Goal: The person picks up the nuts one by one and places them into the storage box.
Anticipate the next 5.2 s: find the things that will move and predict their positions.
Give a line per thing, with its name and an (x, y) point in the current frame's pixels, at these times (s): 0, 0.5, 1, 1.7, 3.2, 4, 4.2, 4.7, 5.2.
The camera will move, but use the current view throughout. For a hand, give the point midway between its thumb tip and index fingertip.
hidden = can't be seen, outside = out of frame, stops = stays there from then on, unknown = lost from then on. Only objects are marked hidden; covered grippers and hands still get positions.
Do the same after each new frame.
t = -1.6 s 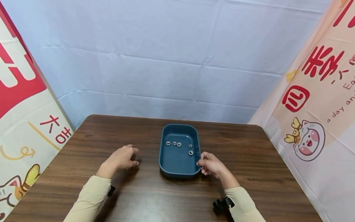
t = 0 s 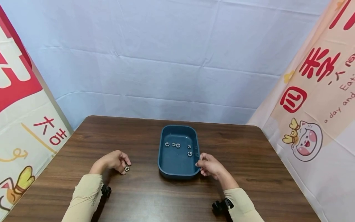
silver metal hex nut: (127, 168) (127, 168) (129, 160) (133, 157) (157, 146) (167, 143) (170, 142) (172, 146) hidden
left hand: (132, 169) (131, 169) (133, 162) (139, 160) (162, 148) (172, 144) (173, 144) (177, 144) unknown

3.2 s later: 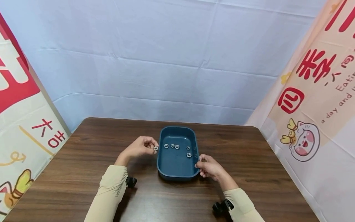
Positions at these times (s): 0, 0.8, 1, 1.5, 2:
silver metal hex nut: (156, 148) (167, 144) (169, 144) (171, 147) hidden
left hand: (161, 150) (171, 145) (172, 145) (176, 146) unknown

